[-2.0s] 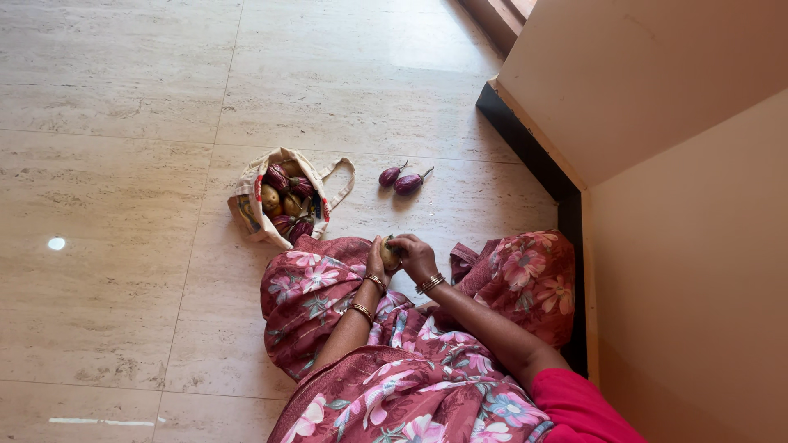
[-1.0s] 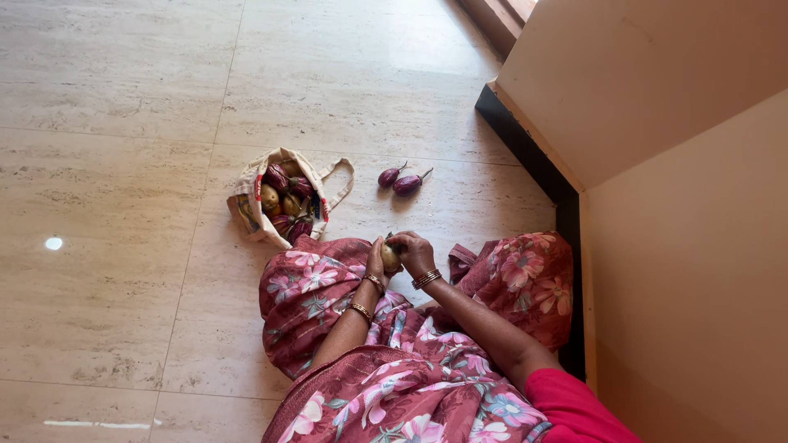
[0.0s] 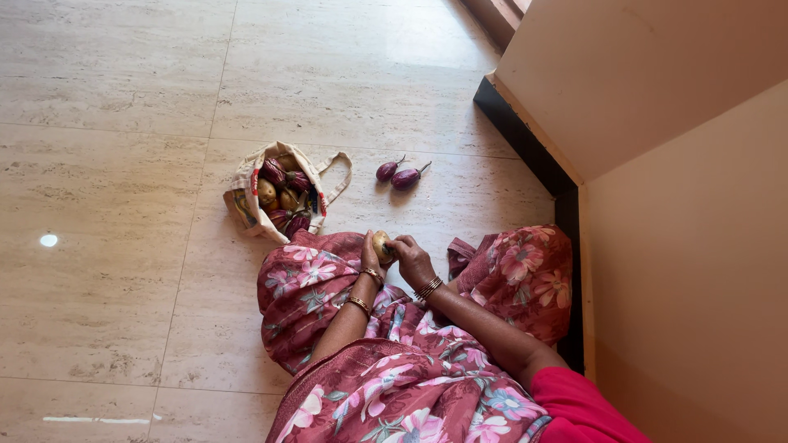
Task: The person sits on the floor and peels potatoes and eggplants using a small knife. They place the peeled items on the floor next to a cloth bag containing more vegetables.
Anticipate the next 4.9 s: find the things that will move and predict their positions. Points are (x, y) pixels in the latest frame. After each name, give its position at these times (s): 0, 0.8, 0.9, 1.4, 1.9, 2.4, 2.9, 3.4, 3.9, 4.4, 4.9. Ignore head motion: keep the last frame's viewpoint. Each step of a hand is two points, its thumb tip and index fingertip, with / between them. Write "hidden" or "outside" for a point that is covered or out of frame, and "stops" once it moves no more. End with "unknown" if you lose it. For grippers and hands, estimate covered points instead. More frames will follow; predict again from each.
yellow-brown potato: (380, 245) (389, 250) (391, 250) (396, 253) (393, 254) (390, 253) (391, 254) (390, 254) (388, 248) stops
small dark peeling tool: (387, 249) (390, 234) (392, 234) (400, 237) (395, 240) (393, 245) stops
left hand: (367, 226)/(384, 231) (381, 229)/(392, 233) (381, 230)/(394, 233) (388, 235)/(400, 241) (383, 229)/(396, 237) (379, 231)/(393, 236) (382, 232)/(393, 238) (381, 231)/(391, 235) (375, 229)/(384, 233) (363, 231)/(381, 233) (365, 230)/(381, 235)
right hand: (396, 250)/(389, 242) (394, 235)/(390, 230) (397, 232)/(389, 228) (403, 236)/(397, 233) (402, 237)/(394, 232) (401, 244)/(394, 239) (403, 243)/(393, 237) (400, 240)/(390, 236) (399, 246)/(389, 242) (398, 250)/(392, 246) (404, 253)/(396, 246)

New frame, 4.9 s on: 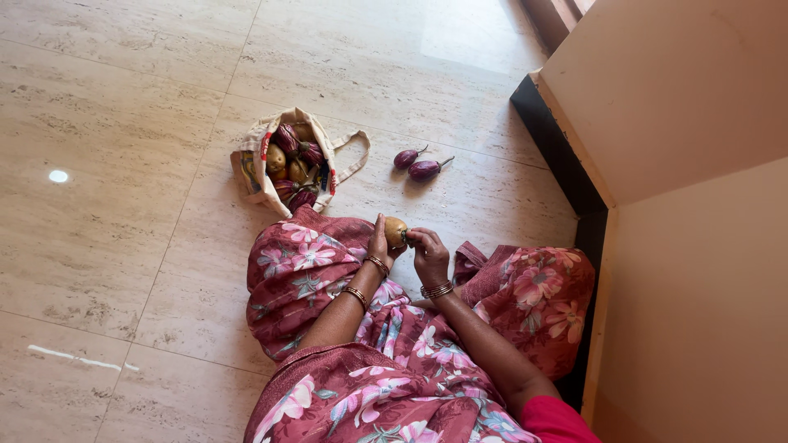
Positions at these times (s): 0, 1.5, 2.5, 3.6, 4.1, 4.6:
yellow-brown potato: (394, 231) (400, 236) (406, 223) (399, 198) (377, 161) (377, 161)
small dark peeling tool: (405, 235) (404, 232) (406, 223) (418, 217) (416, 217) (413, 222)
left hand: (379, 213)/(394, 220) (394, 216)/(402, 222) (395, 206)/(407, 215) (408, 188)/(398, 187) (368, 143)/(355, 136) (280, 147)/(263, 137)
right hand: (416, 242)/(410, 234) (414, 233)/(406, 227) (417, 226)/(409, 220) (423, 217)/(419, 211) (422, 216)/(418, 207) (418, 224)/(415, 215)

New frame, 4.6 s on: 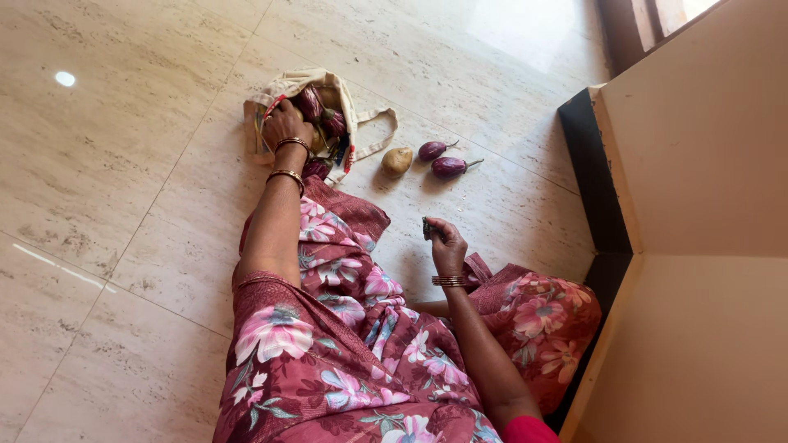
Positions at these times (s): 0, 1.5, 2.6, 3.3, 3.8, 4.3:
small dark peeling tool: (427, 228) (435, 213) (414, 232) (431, 224) (428, 226) (425, 228)
left hand: (301, 121)/(285, 107) (422, 198)/(428, 209) (407, 201)/(418, 218) (414, 205)/(423, 219) stops
right hand: (432, 230)/(430, 221) (440, 216)/(441, 204) (426, 235)/(419, 227) (438, 226)/(433, 217) (437, 230)/(431, 221) (434, 232)/(428, 224)

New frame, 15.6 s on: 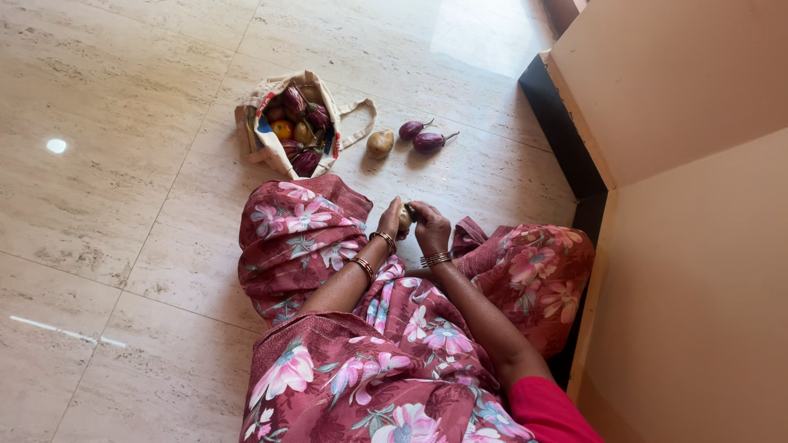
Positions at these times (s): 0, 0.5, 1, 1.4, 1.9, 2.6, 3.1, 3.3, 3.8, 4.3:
small dark peeling tool: (410, 212) (411, 210) (409, 212) (412, 208) (416, 209) (424, 202) (426, 202) (416, 208) (412, 218) (413, 222)
left hand: (396, 195)/(407, 212) (394, 195)/(406, 212) (395, 199)/(407, 213) (396, 192)/(409, 206) (406, 203)/(415, 214) (408, 199)/(419, 209) (407, 196)/(419, 203) (398, 197)/(410, 203) (395, 206)/(406, 207) (397, 206)/(403, 210)
right hand: (420, 213)/(412, 202) (420, 213)/(414, 205) (420, 215)/(415, 207) (422, 213)/(417, 204) (427, 213)/(420, 203) (432, 207)/(426, 195) (433, 208)/(429, 195) (427, 216)/(421, 205) (425, 223)/(417, 213) (423, 223)/(417, 215)

